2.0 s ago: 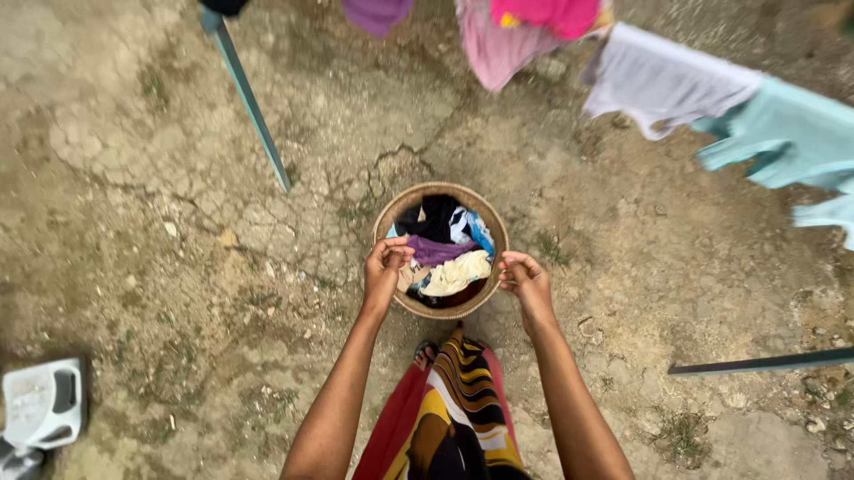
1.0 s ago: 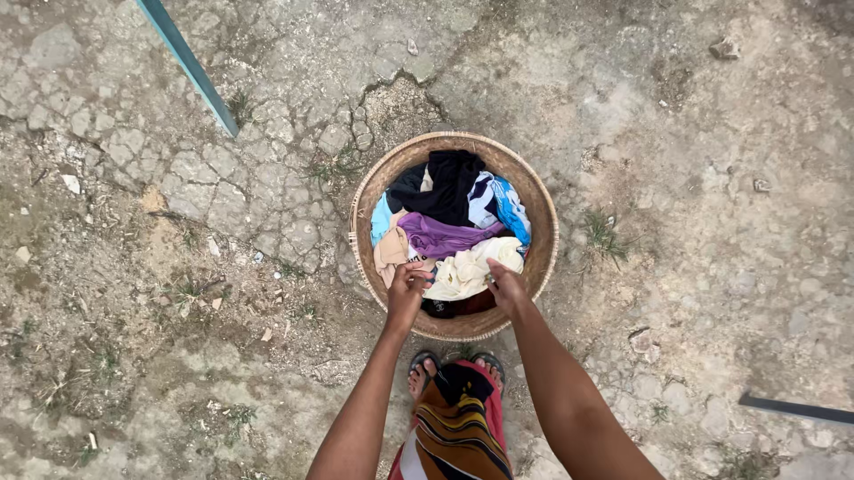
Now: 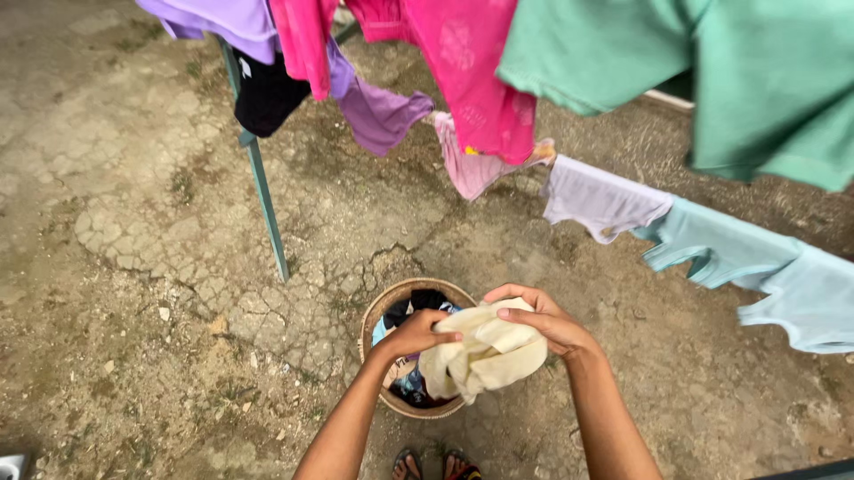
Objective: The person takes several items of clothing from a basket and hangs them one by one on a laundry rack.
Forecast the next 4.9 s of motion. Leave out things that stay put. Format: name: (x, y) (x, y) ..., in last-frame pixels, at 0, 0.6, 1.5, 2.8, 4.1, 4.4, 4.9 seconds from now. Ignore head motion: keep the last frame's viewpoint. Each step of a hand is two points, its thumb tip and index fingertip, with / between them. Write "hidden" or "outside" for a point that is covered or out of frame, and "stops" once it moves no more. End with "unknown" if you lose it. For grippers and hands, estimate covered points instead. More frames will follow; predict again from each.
pale yellow child's shirt: (483, 349) (457, 329) (441, 317) (466, 347) (476, 341) (461, 302) (458, 299)
left hand: (460, 339)/(458, 330) (473, 292)/(483, 266) (478, 256)/(486, 255) (451, 280)/(475, 286) (467, 331)/(470, 308) (424, 265)/(431, 266) (419, 250)/(436, 266)
right hand: (502, 313)/(490, 302) (483, 310)/(475, 295) (458, 318)/(450, 300) (489, 325)/(496, 274) (508, 316)/(500, 316) (588, 315)/(583, 316) (497, 330)/(512, 282)

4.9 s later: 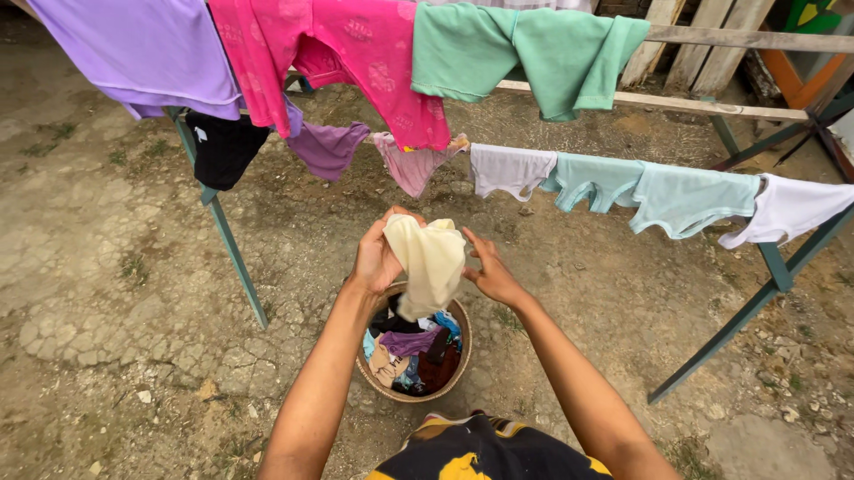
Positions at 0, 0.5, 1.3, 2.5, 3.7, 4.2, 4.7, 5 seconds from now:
pale yellow child's shirt: (427, 261) (421, 295) (453, 293) (454, 319) (458, 276) (546, 284) (658, 267) (687, 204)
left hand: (391, 216)/(407, 223) (349, 222)/(364, 227) (424, 249)/(433, 247) (464, 269)/(465, 264) (442, 240)/(444, 241) (565, 228)/(566, 216) (589, 173)/(587, 182) (634, 119)/(630, 124)
right hand: (463, 273)/(464, 234) (454, 284)/(444, 285) (479, 263)/(475, 256) (451, 284)/(443, 273) (579, 279)/(594, 282) (528, 326)/(545, 313) (720, 290)/(721, 282) (844, 207)/(850, 200)

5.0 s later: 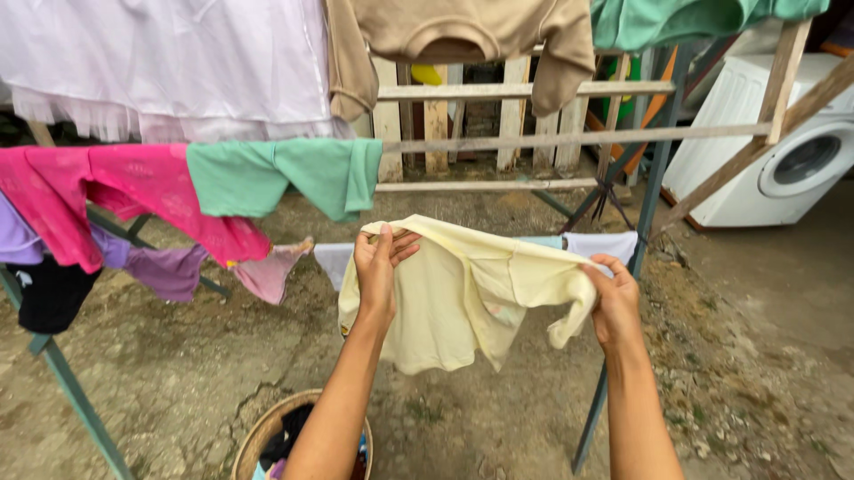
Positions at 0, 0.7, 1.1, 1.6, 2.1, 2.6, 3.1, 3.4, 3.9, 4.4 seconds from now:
pale yellow child's shirt: (460, 287) (486, 171) (481, 188) (493, 180) (489, 171) (480, 181) (481, 173) (478, 179) (459, 175) (468, 185)
left hand: (384, 225)/(390, 227) (462, 114)/(460, 98) (430, 204)/(404, 189) (416, 181)/(397, 170) (379, 135)/(376, 124) (393, 131)/(381, 126) (422, 162)/(410, 154) (415, 157)/(395, 164) (376, 131)/(372, 136) (411, 146)/(404, 150)
right hand: (585, 266)/(589, 259) (586, 126)/(603, 110) (451, 160)/(447, 163) (438, 161)/(430, 158) (491, 135)/(483, 152) (460, 119)/(453, 113) (446, 126)/(442, 119) (478, 157)/(485, 148) (469, 125)/(462, 118) (551, 159)/(557, 160)

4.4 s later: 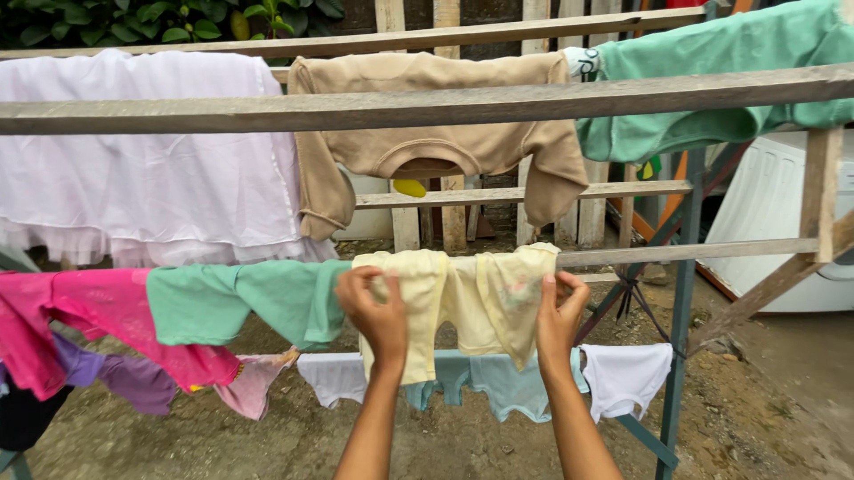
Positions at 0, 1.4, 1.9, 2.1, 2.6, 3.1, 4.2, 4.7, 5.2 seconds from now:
left hand: (390, 270)/(380, 276) (354, 280)/(344, 276) (416, 371)/(402, 363) (399, 399)/(379, 393) outside outside outside outside outside
right hand: (550, 277)/(559, 274) (532, 275)/(538, 269) (492, 368)/(494, 339) (488, 378)/(475, 365) (399, 466)/(393, 460) outside outside outside outside

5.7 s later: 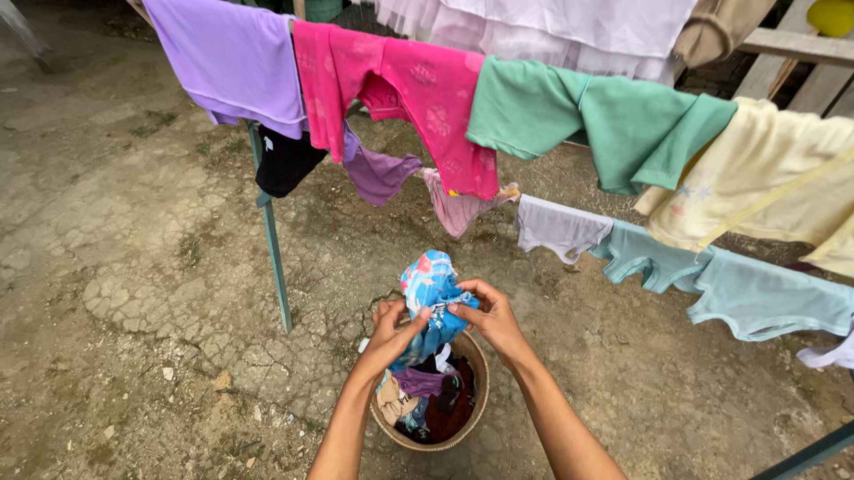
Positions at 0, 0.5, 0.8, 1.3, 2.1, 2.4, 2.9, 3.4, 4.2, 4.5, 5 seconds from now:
bright blue child's T-shirt: (431, 304) (441, 316) (430, 322) (432, 359) (494, 388) (476, 379) (448, 307) (440, 307) (458, 320) (453, 324) (447, 334)
left hand: (427, 313)/(422, 303) (423, 303)/(423, 290) (386, 285)/(403, 290) (436, 287)/(453, 269) (452, 305)/(456, 305) (478, 352)/(490, 349) (436, 274)/(446, 284) (424, 262)/(438, 271) (409, 258)/(419, 258) (445, 260)/(450, 251) (444, 305)/(459, 270)
right hand: (451, 307)/(452, 293) (458, 303)/(458, 298) (549, 287)/(538, 283) (488, 319)/(481, 311) (507, 285)/(501, 298) (534, 281)/(526, 296) (461, 305)/(468, 291) (452, 313)/(453, 321) (509, 348)/(506, 331) (507, 356)/(505, 343) (514, 331)/(511, 332)

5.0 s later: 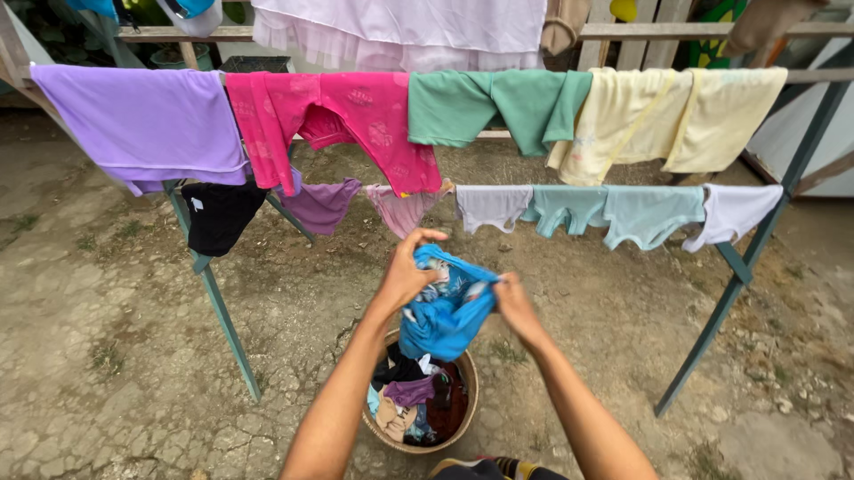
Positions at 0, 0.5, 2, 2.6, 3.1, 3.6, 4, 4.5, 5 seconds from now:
bright blue child's T-shirt: (444, 304) (509, 314) (777, 278) outside (819, 110) (806, 115) (816, 116) (816, 116) hidden
left hand: (438, 276)/(443, 242) (459, 268)/(479, 284) (752, 200)/(756, 184) (844, 84)/outside (838, 62)/(832, 49) (794, 73)/(807, 55) (831, 133)/(833, 129) (662, 241)/(661, 236) (510, 345)/(508, 333)
right hand: (497, 281)/(494, 284) (569, 282)/(564, 270) outside outside outside outside outside (735, 189)/(719, 179) (582, 294)/(570, 287)

